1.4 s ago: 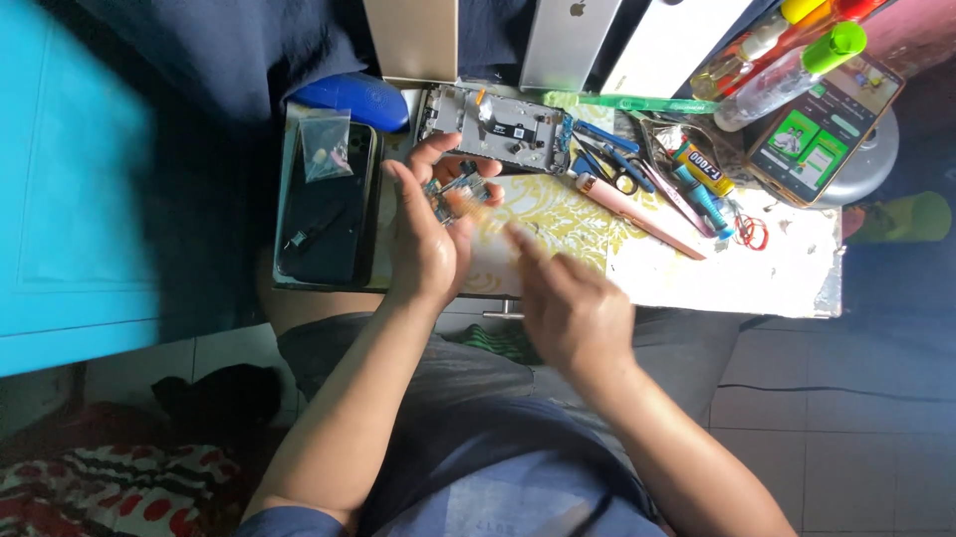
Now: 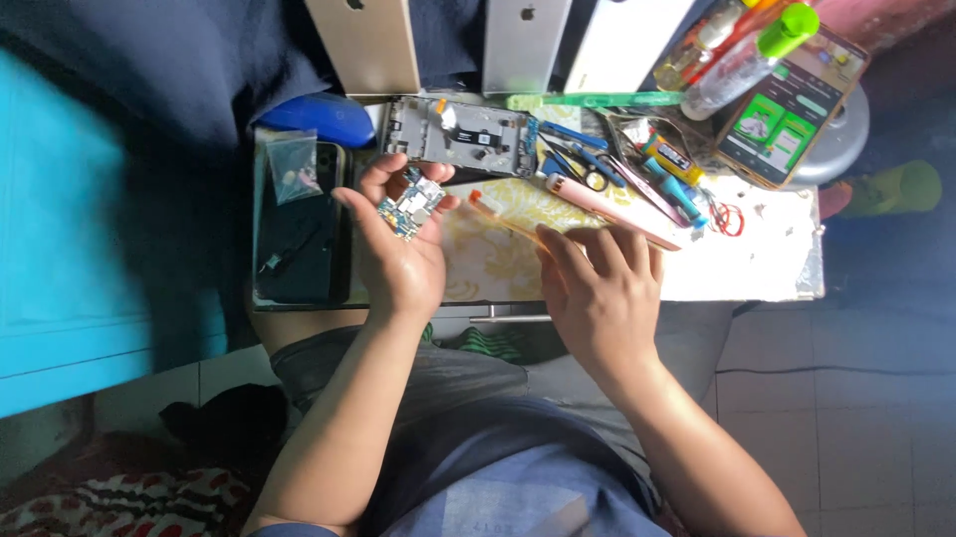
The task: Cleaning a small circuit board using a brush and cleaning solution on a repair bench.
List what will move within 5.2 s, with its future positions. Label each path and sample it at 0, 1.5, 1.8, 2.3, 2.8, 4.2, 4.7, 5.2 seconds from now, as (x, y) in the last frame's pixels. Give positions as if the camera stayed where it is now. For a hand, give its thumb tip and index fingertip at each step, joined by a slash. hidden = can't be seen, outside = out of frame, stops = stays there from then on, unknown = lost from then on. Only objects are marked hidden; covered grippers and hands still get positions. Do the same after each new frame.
small circuit board: (411, 203) (426, 208) (422, 210) (428, 224) (417, 217) (441, 199) (429, 204) (441, 201)
orange toothbrush: (530, 233) (562, 231) (549, 220) (498, 244) (489, 235) (502, 204) (505, 182) (485, 233)
left hand: (334, 200)/(400, 159) (348, 193)/(420, 161) (343, 196)/(416, 161) (347, 203)/(419, 167) (337, 194)/(416, 153) (351, 180)/(430, 142) (341, 185)/(422, 140) (355, 188)/(430, 143)
right hand: (553, 252)/(544, 233) (574, 243)/(584, 215) (579, 231)/(585, 222) (521, 263)/(506, 244) (513, 255)/(508, 235) (507, 251)/(499, 238) (529, 237)/(523, 218) (513, 259)/(508, 241)

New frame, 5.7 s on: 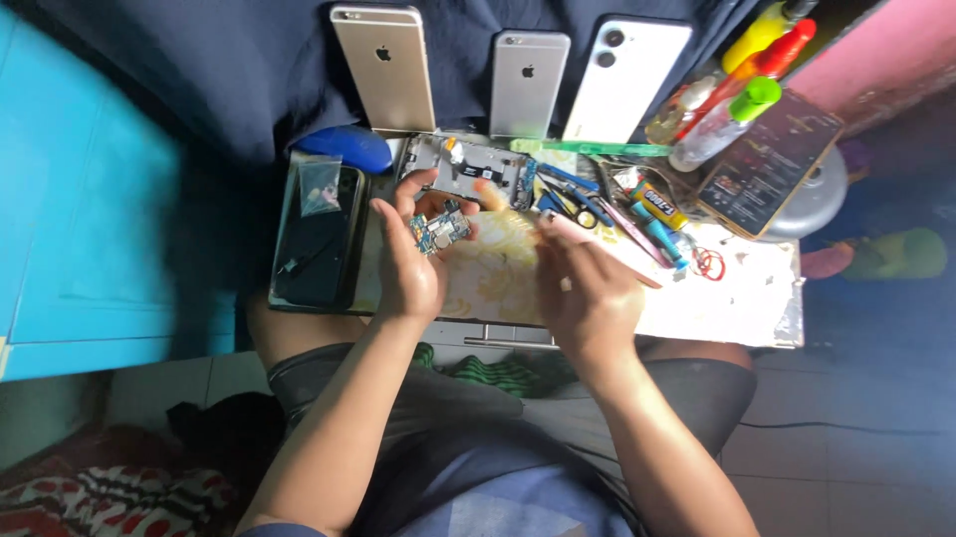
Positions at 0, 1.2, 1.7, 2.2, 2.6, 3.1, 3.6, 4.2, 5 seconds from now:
small circuit board: (441, 230) (487, 262) (501, 264) (485, 250) (447, 227) stops
orange toothbrush: (527, 228) (547, 237) stops
white spray pump with tube: (702, 90) hidden hidden (765, 53) (640, 176) (473, 212) (465, 196) (503, 198) (464, 190)
left hand: (368, 206)/(434, 173) (495, 285)/(503, 242) (511, 283)/(510, 265) (485, 278)/(498, 258) (411, 210)/(447, 187) (412, 202)/(450, 178) stops
right hand: (541, 244)/(535, 228) (680, 99)/(718, 95) (714, 102)/(737, 87) (745, 65)/(777, 52) (619, 189)/(665, 137) (461, 234)/(524, 184) (445, 208)/(478, 183) (480, 211)/(524, 187) (447, 199)/(482, 171)

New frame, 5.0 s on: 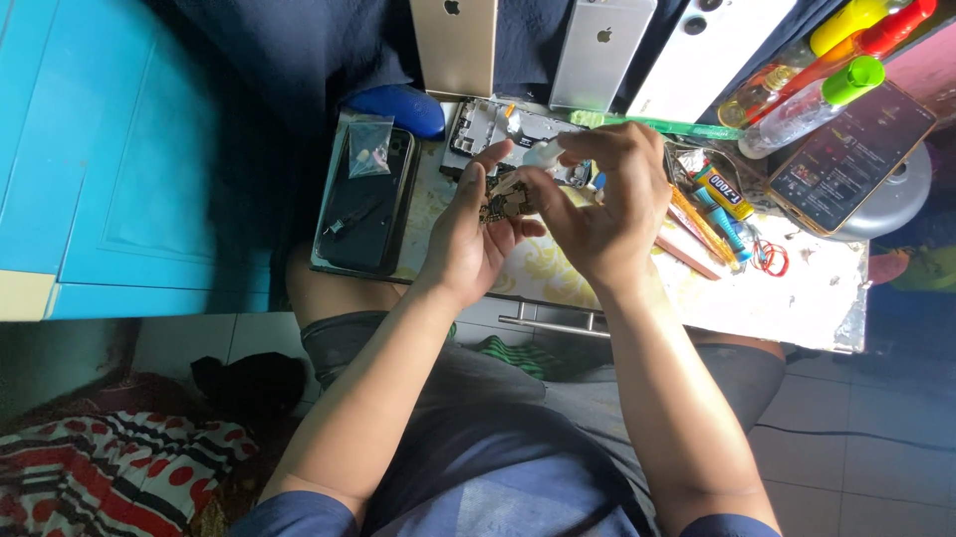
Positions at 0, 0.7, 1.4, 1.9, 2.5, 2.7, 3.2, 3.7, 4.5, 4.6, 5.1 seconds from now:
white spray pump with tube: (541, 157) (584, 137) (561, 153) (860, 18) (843, 30) (817, 46) (791, 72) stops
pink electric toothbrush: (675, 249) (675, 249) (675, 249) (675, 249) (675, 249) (675, 249) (675, 249) (693, 224) (729, 209) (721, 208) (726, 191)
left hand: (472, 168)/(505, 144) (475, 168)/(507, 143) (477, 170)/(505, 144) (488, 172)/(518, 148) (488, 172)/(518, 149) (485, 172)/(517, 148) (488, 174)/(517, 150) (490, 181)/(519, 153) (483, 174)/(515, 145) stops
right hand: (523, 165)/(566, 137) (571, 141)/(613, 119) (544, 162)/(586, 138) (836, 30)/(882, 4) (819, 36)/(858, 15) (797, 54)/(812, 41) (837, 93)/(834, 153) (662, 228)/(681, 230) (680, 230)/(630, 235) (674, 231)/(628, 235) (627, 295)/(669, 225)

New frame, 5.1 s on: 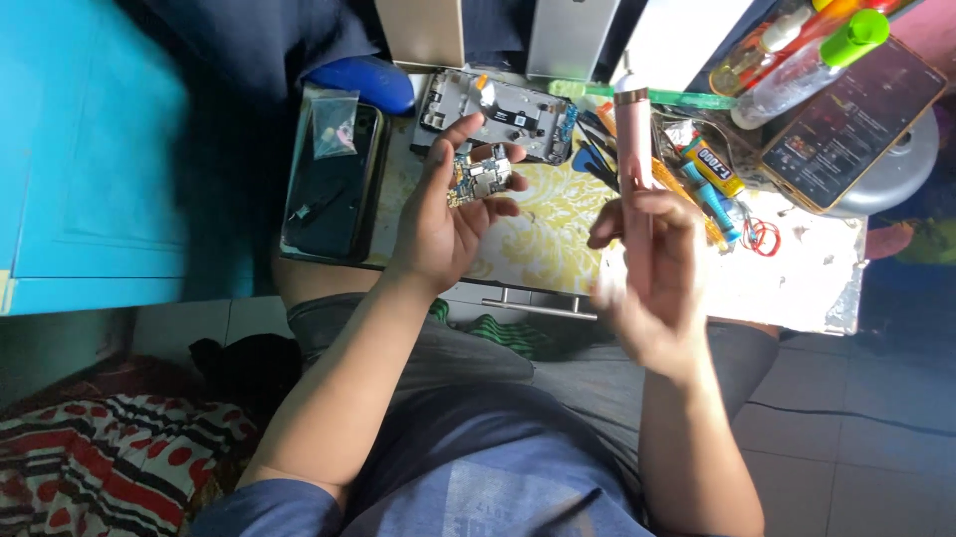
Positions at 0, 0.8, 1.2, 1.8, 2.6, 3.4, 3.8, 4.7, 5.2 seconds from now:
small circuit board: (480, 175) (474, 157) (472, 160) (472, 159) (472, 156) (472, 158) (473, 158) (474, 157) (473, 150)
pink electric toothbrush: (636, 186) (556, 267) (530, 263) (521, 263) (511, 262) (515, 260) (514, 265) (517, 262) (536, 250)
left hand: (438, 150)/(475, 122) (431, 138)/(475, 98) (435, 139)/(474, 103) (437, 137)/(457, 89) (442, 128)/(454, 86) (443, 128)/(458, 88) (446, 129)/(458, 88) (438, 132)/(456, 89) (434, 131)/(454, 88)
right hand: (593, 283)/(638, 207) (508, 244)/(536, 221) (488, 230)/(507, 220) (478, 225)/(502, 216) (474, 226)/(501, 214) (477, 223)/(504, 214) (475, 228)/(502, 213) (483, 218)/(507, 208) (485, 214)/(515, 202)

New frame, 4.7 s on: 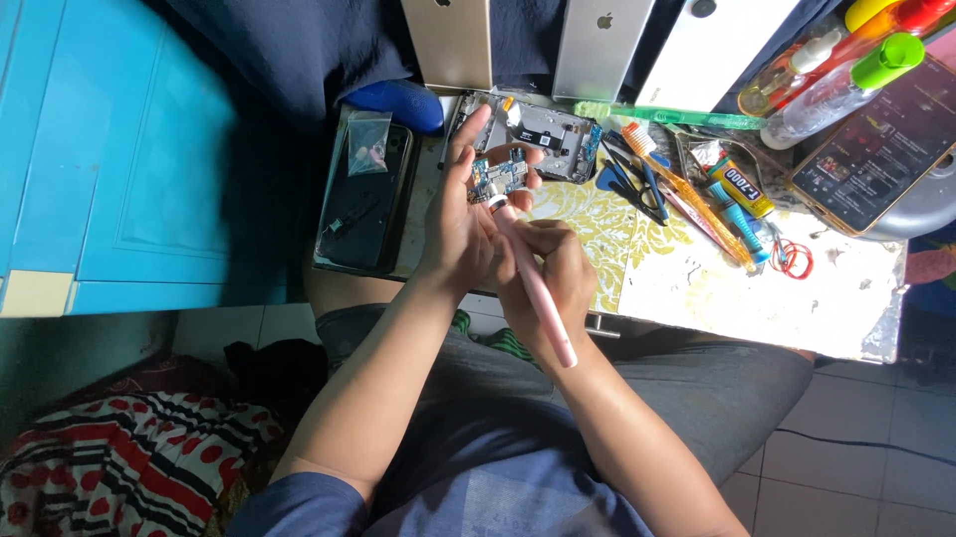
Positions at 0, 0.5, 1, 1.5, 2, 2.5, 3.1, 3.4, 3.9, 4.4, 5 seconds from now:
small circuit board: (499, 176) (498, 170) (593, 233) (564, 246) stops
pink electric toothbrush: (535, 283) (556, 273) (795, 239) (681, 200) (670, 184) (673, 189) (660, 194) (656, 194) stops
left hand: (465, 153)/(483, 112) (461, 152)/(481, 111) (596, 250)/(607, 215) (561, 273)/(559, 214) (524, 308)/(550, 253) (541, 276)/(557, 250) (509, 297)/(561, 255) (523, 292)/(561, 255) (530, 281)/(558, 258) (533, 285)/(558, 258) (526, 279)/(560, 258)
right hand: (506, 236)/(530, 227) (508, 233)/(538, 221) (744, 218)/(737, 212) (618, 214)/(634, 214) (609, 200)/(622, 204) (606, 207)/(618, 211) (601, 210)/(614, 213) (599, 212)/(591, 240) (596, 211)/(579, 236) stops

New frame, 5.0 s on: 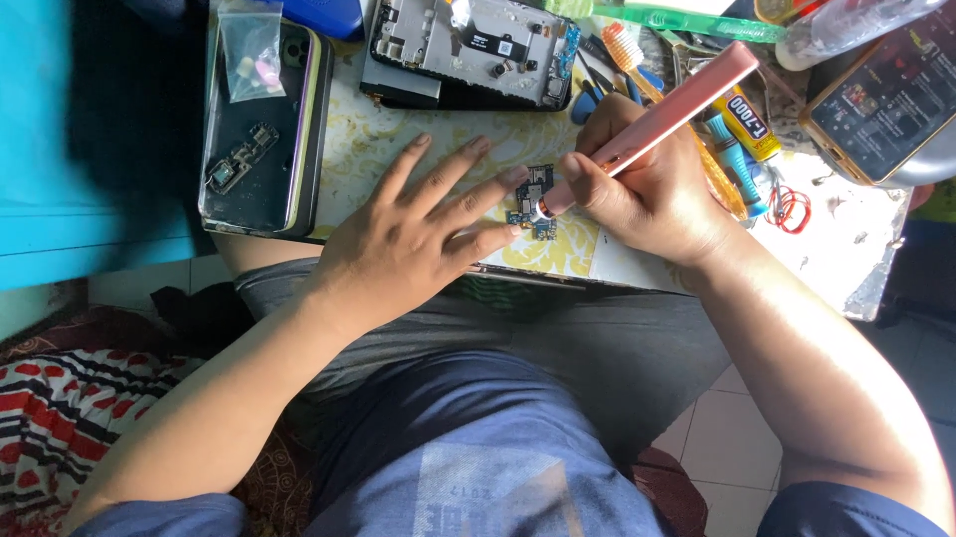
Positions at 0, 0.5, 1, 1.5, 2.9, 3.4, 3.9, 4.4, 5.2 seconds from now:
pink electric toothbrush: (645, 131) (670, 160) (662, 162) (654, 151) (656, 129) (646, 142) (650, 141) (719, 179) (694, 202)
left hand: (482, 240)/(524, 218) (481, 243)/(523, 211) (494, 233)/(514, 212) stops
right hand: (568, 164)/(547, 189) (584, 170)/(600, 182) (562, 169)/(595, 171) (564, 158)/(583, 166) (573, 139)/(575, 172) (559, 153)/(579, 169) (562, 153)/(579, 166) (629, 175)/(639, 169) (606, 194)/(621, 187)

